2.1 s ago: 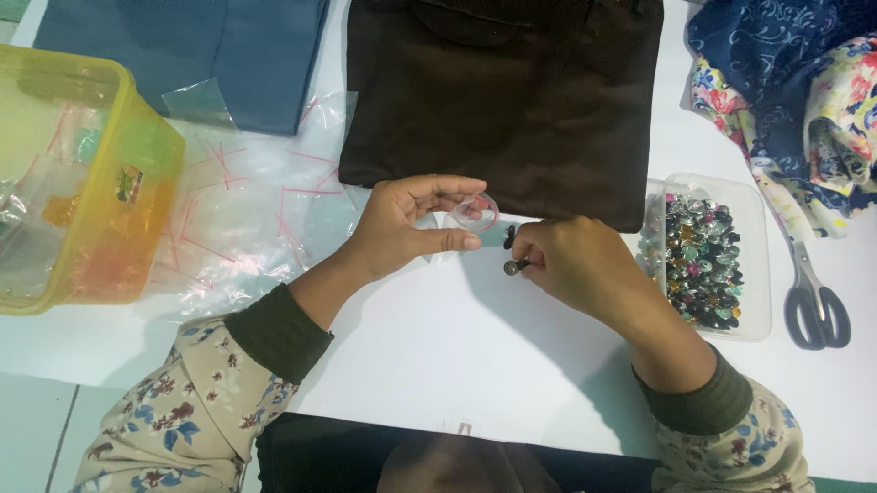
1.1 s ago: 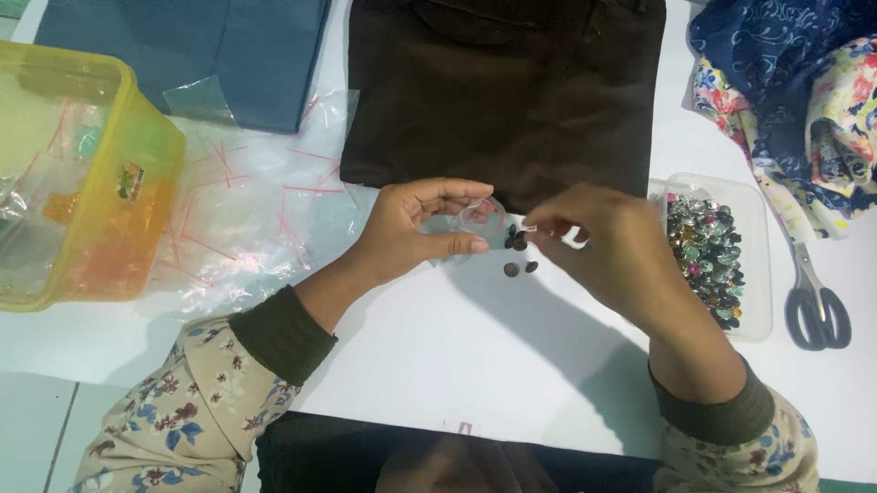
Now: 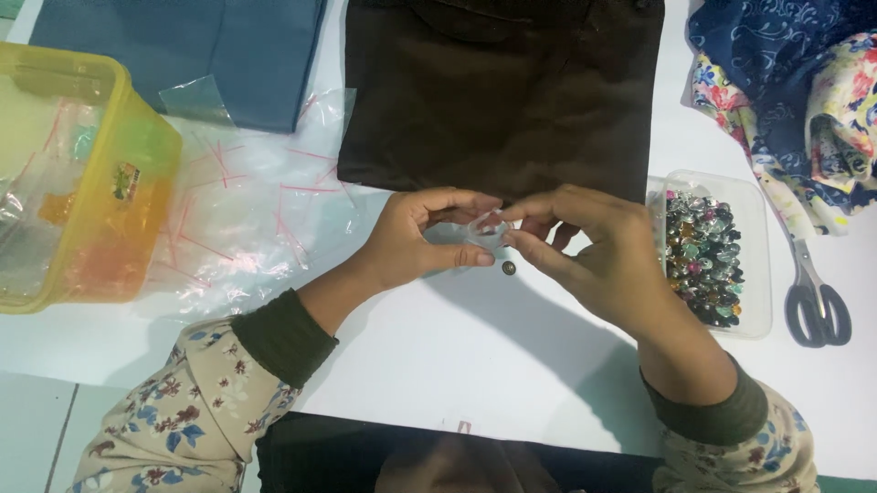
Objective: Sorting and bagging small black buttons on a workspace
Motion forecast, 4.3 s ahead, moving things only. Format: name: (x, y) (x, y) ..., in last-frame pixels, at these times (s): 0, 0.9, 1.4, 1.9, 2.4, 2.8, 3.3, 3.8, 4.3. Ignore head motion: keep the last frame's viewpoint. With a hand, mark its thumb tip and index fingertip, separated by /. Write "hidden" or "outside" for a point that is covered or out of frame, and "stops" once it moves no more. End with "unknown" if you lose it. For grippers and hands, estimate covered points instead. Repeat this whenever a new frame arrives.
small dark round button: (508, 267) (495, 244) (487, 229) hidden hidden hidden hidden hidden hidden
small dark round button: (519, 235) (519, 235) (519, 235) (519, 235) (519, 235) (519, 235) (519, 235) (506, 225) (490, 213)
small dark round button: (506, 241) (506, 241) (506, 241) (506, 241) (514, 220) (521, 199) hidden hidden hidden
right hand: (504, 240)/(502, 220) (523, 261)/(521, 254) (498, 235)/(490, 221) (524, 238)/(511, 233) (516, 253)/(521, 253) (519, 207)/(529, 201) (518, 214)/(512, 201) (513, 227)/(512, 223) (498, 216)/(499, 202)

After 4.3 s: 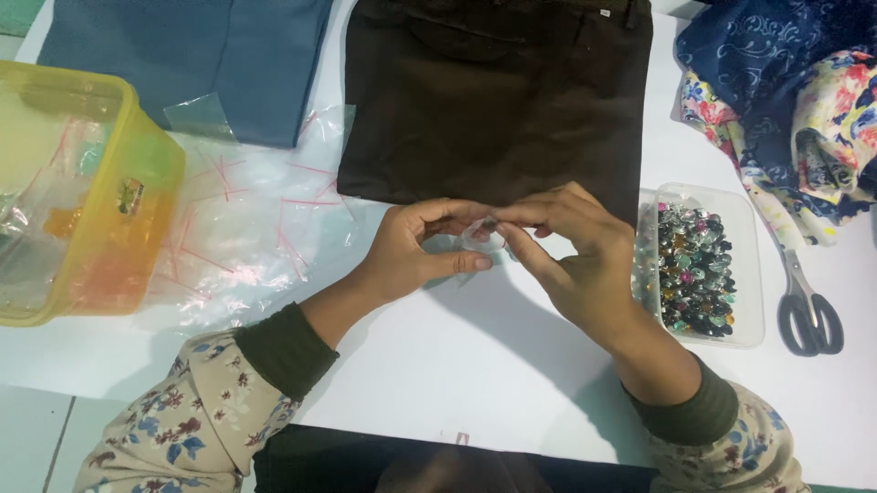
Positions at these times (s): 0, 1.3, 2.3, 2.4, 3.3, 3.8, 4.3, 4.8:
small clear zip bag: (474, 244) (469, 242) (466, 238) (466, 238) (468, 247) (469, 255) (462, 260) (441, 263)
left hand: (496, 268)/(492, 211) (490, 265)/(487, 207) (486, 258)/(486, 206) (488, 259)/(487, 205) (478, 247)/(486, 185) (491, 247)/(497, 221) (476, 220)/(473, 240) (458, 215)/(461, 214)
right hand: (496, 228)/(498, 214) (491, 232)/(488, 223) (536, 279)/(526, 262) (542, 275)/(530, 266) (508, 248)/(496, 233) (487, 239)/(491, 227) (478, 242)/(478, 196) (476, 238)/(474, 208)

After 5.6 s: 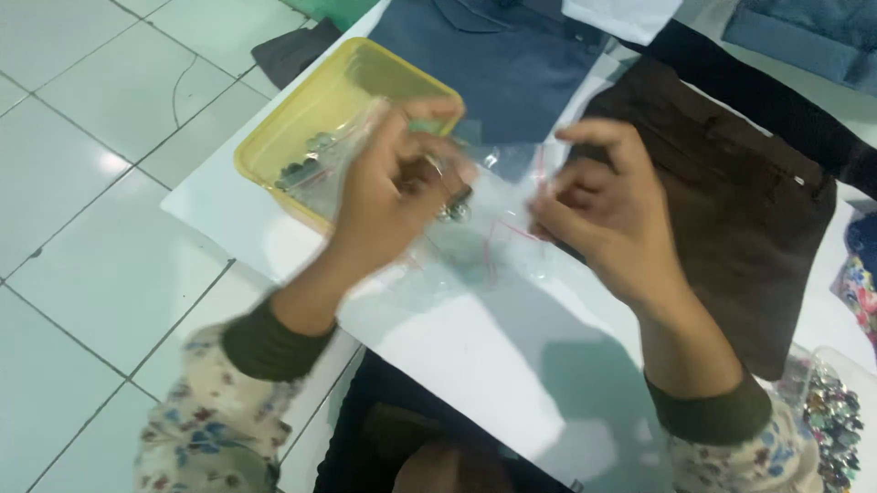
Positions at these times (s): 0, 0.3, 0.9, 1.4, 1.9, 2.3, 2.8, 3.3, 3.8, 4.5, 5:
small clear zip bag: (447, 189) (351, 96) (303, 121) (348, 131) (375, 138) (402, 144) (442, 153) hidden hidden hidden hidden
left hand: (474, 170)/(457, 115) (367, 85)/(342, 70) (307, 117)/(319, 108) (308, 135)/(330, 144) (310, 139)/(324, 155) (409, 145)/(417, 152) (724, 326)/(733, 344) (818, 391)/(833, 404) (829, 398)/(829, 401) (836, 423)/(830, 415) (857, 422)/(851, 413)
right hand: (533, 202)/(561, 142) (402, 121)/(395, 110) (342, 158)/(331, 156) (376, 135)/(354, 136) (382, 146)/(349, 146) (549, 158)/(537, 137) outside/(876, 339) outside (868, 444)/(869, 427) (874, 440)/(871, 430) outside

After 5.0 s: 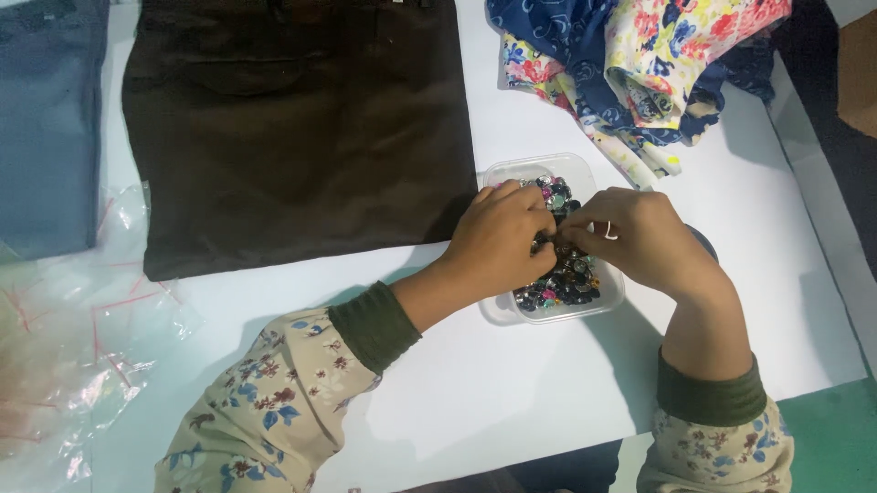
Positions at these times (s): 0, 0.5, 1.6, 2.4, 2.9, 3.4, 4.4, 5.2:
small dark round button: hidden (431, 270) (319, 282) (333, 282) stops
small dark round button: hidden (448, 280) (335, 280) (349, 273) stops
small dark round button: hidden hidden hidden hidden hidden hidden (556, 216) (323, 297)
small dark round button: hidden hidden hidden hidden hidden hidden (563, 211) (356, 289)
left hand: (548, 246)/(542, 238) (418, 287)/(425, 268) (302, 290)/(309, 276) (517, 253)/(529, 269) (537, 247)/(532, 255) (546, 240)/(538, 248) (552, 220)/(571, 202) (329, 295)/(331, 293)
right hand: (570, 234)/(564, 223) (457, 291)/(451, 283) (343, 283)/(334, 272) (584, 271)/(566, 256) (563, 260)/(560, 248) (570, 246)/(561, 236) (566, 214)/(573, 211) (352, 290)/(360, 290)

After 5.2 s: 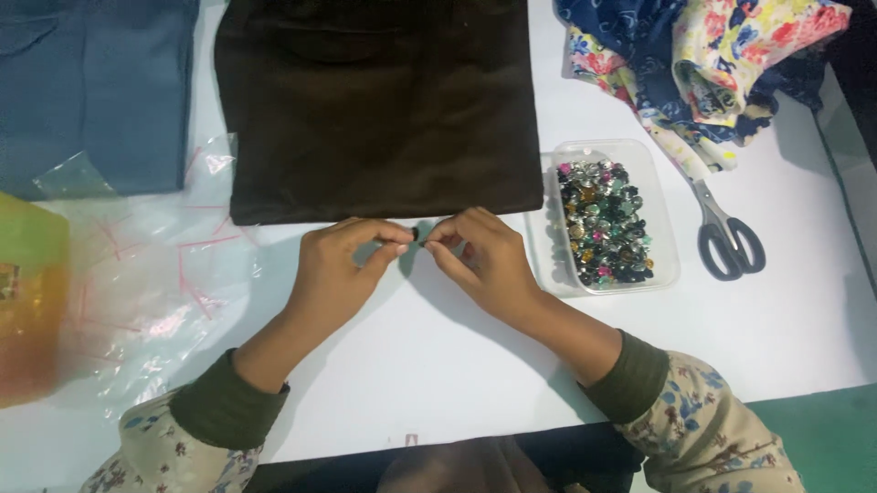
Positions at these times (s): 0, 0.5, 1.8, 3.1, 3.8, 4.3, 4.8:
small dark round button: (411, 237) (396, 246) (427, 242) stops
small dark round button: hidden hidden hidden (608, 198) (481, 228) (401, 248) (404, 249)
small dark round button: hidden hidden hidden (619, 200) (491, 228) (417, 256) (422, 257)
left hand: (403, 245)/(407, 242) (394, 246)/(397, 247) (567, 223)/(577, 244) (608, 192)/(620, 192) (482, 231)/(486, 229) (389, 258)/(398, 239) (402, 257)/(399, 244)
right hand: (425, 242)/(432, 243) (415, 240)/(417, 237) (647, 212)/(644, 207) (637, 198)/(637, 193) (498, 227)/(504, 219) (422, 254)/(426, 252) (433, 252)/(436, 250)

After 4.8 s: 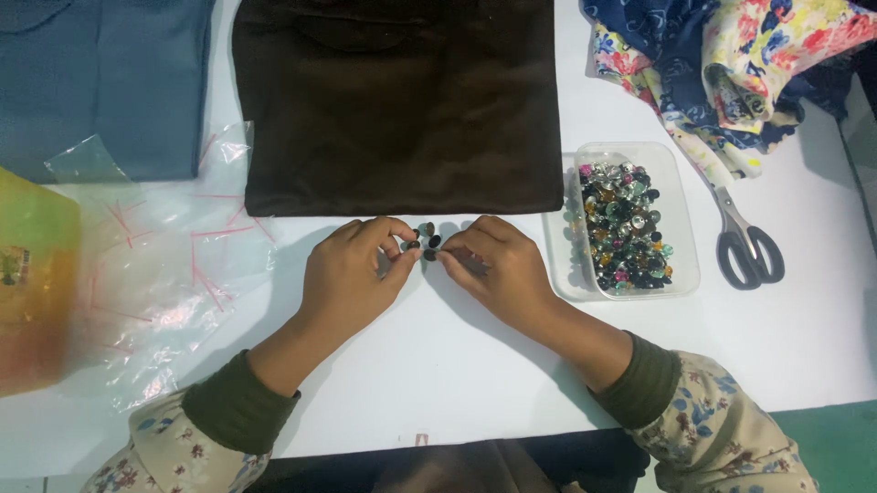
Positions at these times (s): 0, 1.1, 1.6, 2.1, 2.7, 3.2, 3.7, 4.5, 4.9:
small dark round button: hidden hidden hidden hidden (574, 211) (432, 254) (408, 264) (412, 269) (414, 270)
small dark round button: hidden hidden hidden hidden (584, 215) (458, 263) (425, 265) stops
left hand: (411, 255)/(409, 242) (612, 206)/(617, 201) (606, 212)/(603, 211) (621, 201)/(616, 203) (560, 221)/(564, 207) (419, 253)/(425, 251) (396, 270)/(398, 253) (399, 274)/(400, 253) (401, 275)/(403, 249)
right hand: (443, 251)/(446, 249) (664, 216)/(668, 206) (662, 227)/(657, 212) (661, 208)/(663, 198) (591, 216)/(595, 211) (465, 263)/(468, 260) (432, 264)/(437, 264) (431, 271)/(436, 264) (430, 271)/(447, 270)

